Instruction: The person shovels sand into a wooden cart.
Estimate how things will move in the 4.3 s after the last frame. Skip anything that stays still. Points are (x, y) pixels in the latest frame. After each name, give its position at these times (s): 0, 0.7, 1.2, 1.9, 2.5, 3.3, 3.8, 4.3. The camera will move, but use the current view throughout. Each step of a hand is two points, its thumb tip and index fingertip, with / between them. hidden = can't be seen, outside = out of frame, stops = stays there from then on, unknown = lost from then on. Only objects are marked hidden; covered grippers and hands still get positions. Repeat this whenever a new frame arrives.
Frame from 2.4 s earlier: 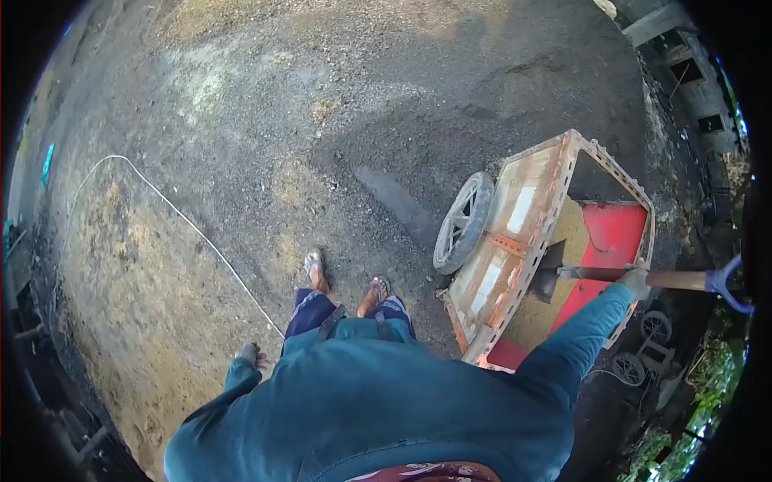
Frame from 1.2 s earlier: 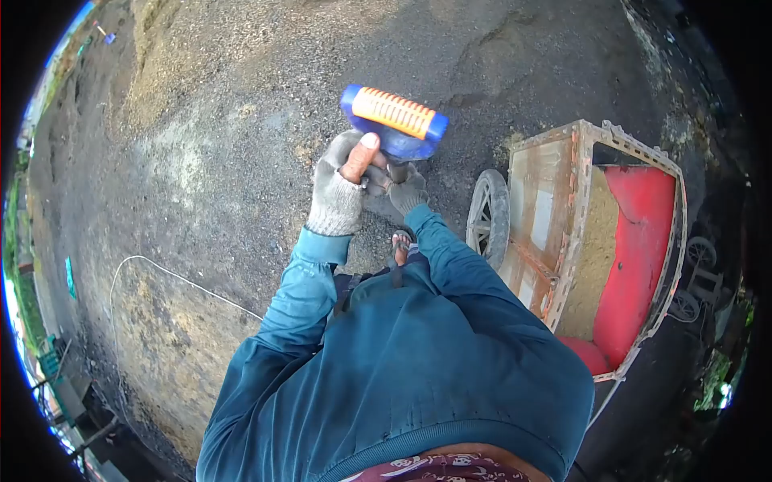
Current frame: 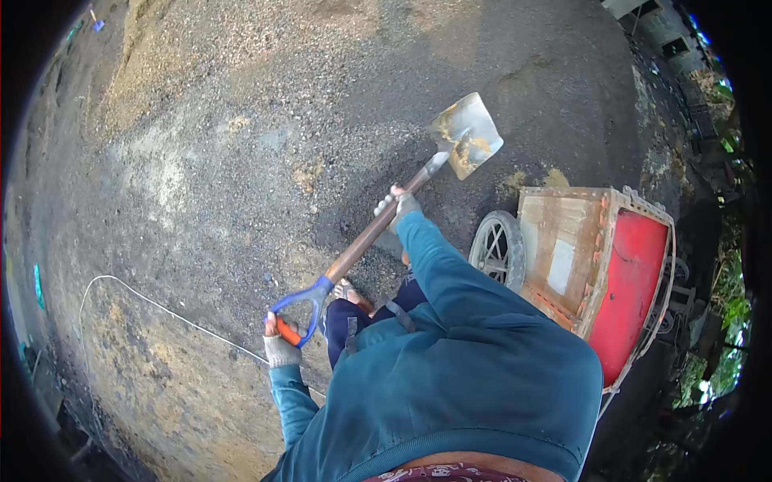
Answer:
shovel with blue D-handle: (388, 214) (422, 163) (499, 147) (375, 189) (469, 153) (453, 181) (440, 208) (328, 309)
left hand: (268, 315)/(278, 319) (337, 203)/(351, 217) (404, 128)/(404, 139) (301, 250)/(317, 257) (371, 147)/(373, 158) (355, 227)/(366, 240) (338, 253)/(346, 259) (290, 425)/(308, 426)
right hand: (394, 187)/(392, 194) (423, 151)/(423, 154) (532, 149)/(529, 152) (367, 183)/(368, 185) (509, 145)/(508, 150) (454, 171)/(454, 174) (470, 175)/(470, 179) (318, 318)/(319, 319)

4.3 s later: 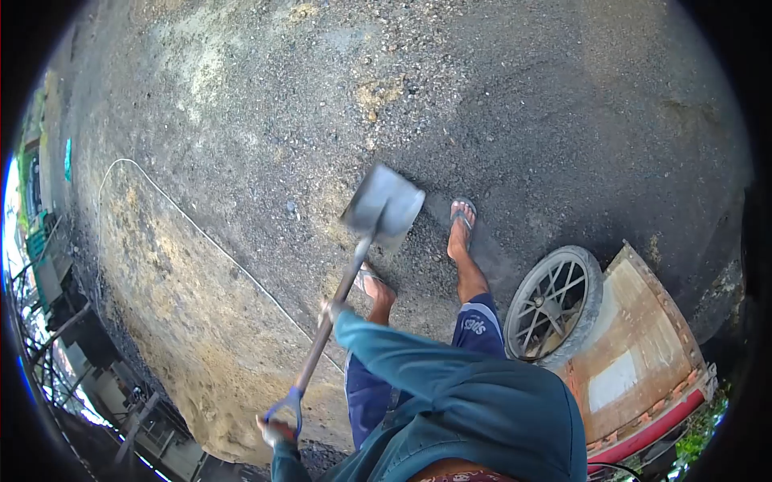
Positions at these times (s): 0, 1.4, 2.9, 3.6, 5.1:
shovel with blue D-handle: (341, 293) (329, 313) (344, 302) (478, 262) (431, 247)
left hand: (256, 410)/(274, 417) (272, 412)/(285, 418) (260, 395)/(273, 404) (338, 316)/(349, 331) (299, 286)/(310, 304)
right hand: (324, 301)/(325, 303) (317, 321)/(318, 322) (325, 315)/(326, 317) (488, 233)/(487, 238) (432, 227)/(430, 230)

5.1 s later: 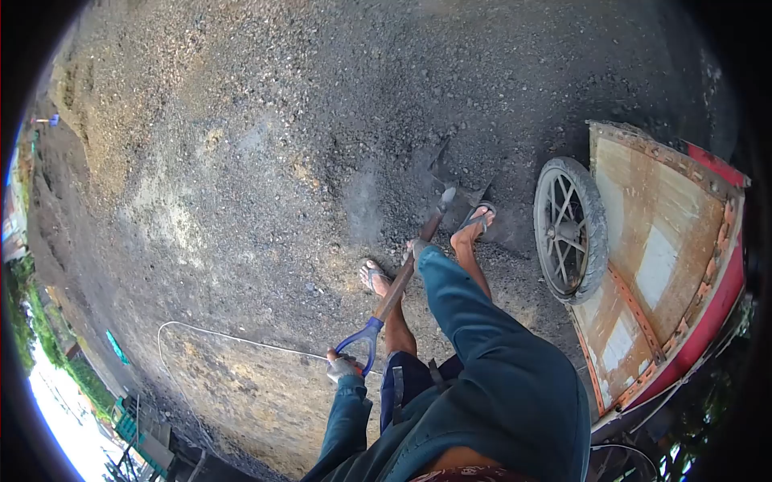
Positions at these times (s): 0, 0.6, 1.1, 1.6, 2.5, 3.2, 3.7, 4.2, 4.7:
shovel with blue D-handle: (411, 259) (607, 91) (645, 62) (346, 115) (630, 16) (430, 40) (649, 11) outside hidden
left hand: (327, 349)/(342, 358) (283, 182)/(318, 208) (152, 53)/(204, 78) (217, 302)/(235, 312) outside (249, 97)/(262, 113) unknown
right hand: (407, 241)/(408, 244) (619, 80)/(619, 86) (659, 51)/(655, 58) (324, 112)/(324, 117) (661, 65)/(657, 68) (429, 28)/(426, 33) (684, 69)/(677, 68) outside unknown

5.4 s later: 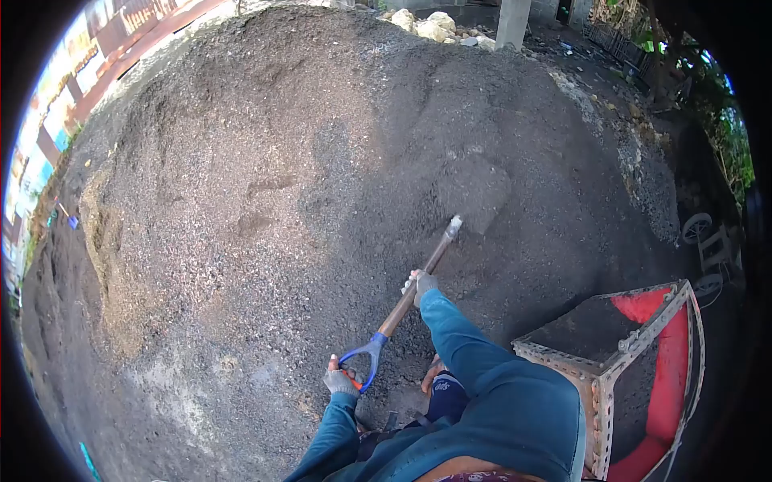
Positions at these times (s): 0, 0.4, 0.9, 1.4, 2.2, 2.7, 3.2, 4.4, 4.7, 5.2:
shovel with blue D-handle: (417, 286) (464, 360) (352, 266) (395, 176) (422, 358) (379, 399) (305, 400) (340, 380) (335, 351) (449, 336)
left hand: (332, 356)/(343, 365) (343, 361)/(335, 364) (305, 358)/(310, 364) (381, 219)/(389, 226) (317, 401)/(326, 413) (252, 406)/(266, 415) outside (234, 446)/(241, 452) (228, 394)/(239, 402) (337, 321)/(340, 326)
right hand: (414, 272)/(414, 274) (501, 334)/(496, 338) (351, 251)/(354, 252) (387, 162)/(389, 162) (419, 344)/(420, 349) (427, 358)/(419, 362) (299, 379)/(302, 380) (332, 371)/(332, 374) (336, 340)/(338, 343) (516, 319)/(511, 322)

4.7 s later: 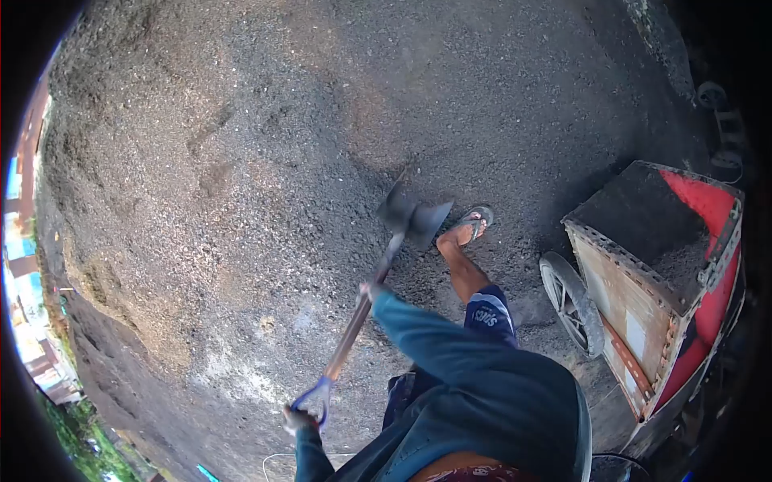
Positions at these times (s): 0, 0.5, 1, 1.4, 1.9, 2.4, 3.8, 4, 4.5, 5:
shovel with blue D-handle: (368, 296) (525, 296) (387, 354) (376, 322) (466, 313) (423, 345) (399, 420) (392, 379) (457, 304) (441, 334)
left hand: (283, 405)/(297, 408) (364, 330)/(369, 328) (342, 458)/(354, 463) (325, 411)/(336, 413) (345, 351)/(353, 353) (367, 444)/(374, 447) outside (374, 471)/(383, 470) (362, 359)/(368, 359) (370, 415)/(378, 420)
right hand: (363, 277)/(366, 280) (596, 237)/(590, 241) (373, 352)/(376, 354) (365, 311)/(367, 311) (517, 257)/(517, 262) (412, 339)/(413, 341) (391, 425)/(394, 424) (386, 377)/(388, 378) (484, 253)/(485, 255) (440, 313)/(443, 315)

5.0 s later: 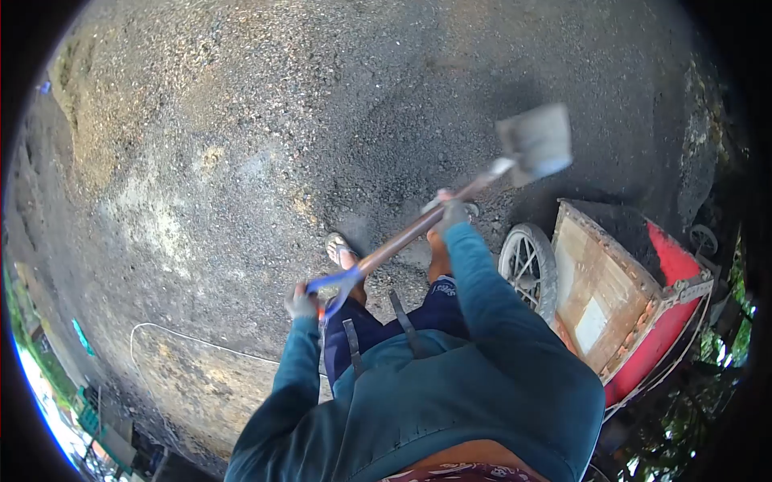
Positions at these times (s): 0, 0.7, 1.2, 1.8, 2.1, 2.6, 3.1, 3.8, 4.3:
shovel with blue D-handle: (437, 214) (446, 215) (595, 215) (456, 48) outside outside outside (533, 145) (600, 121)
left hand: (302, 282)/(308, 293) (338, 281)/(346, 288) (479, 187)/(460, 193) (274, 281)/(281, 285) (314, 116)/(307, 133) outside (346, 38)/(376, 41) (342, 112)/(343, 131) (423, 88)/(403, 112)
right hand: (441, 196)/(442, 199) (450, 191)/(451, 193) (622, 200)/(617, 208) (429, 31)/(436, 37) outside outside outside (528, 131)/(529, 133) (583, 97)/(581, 101)

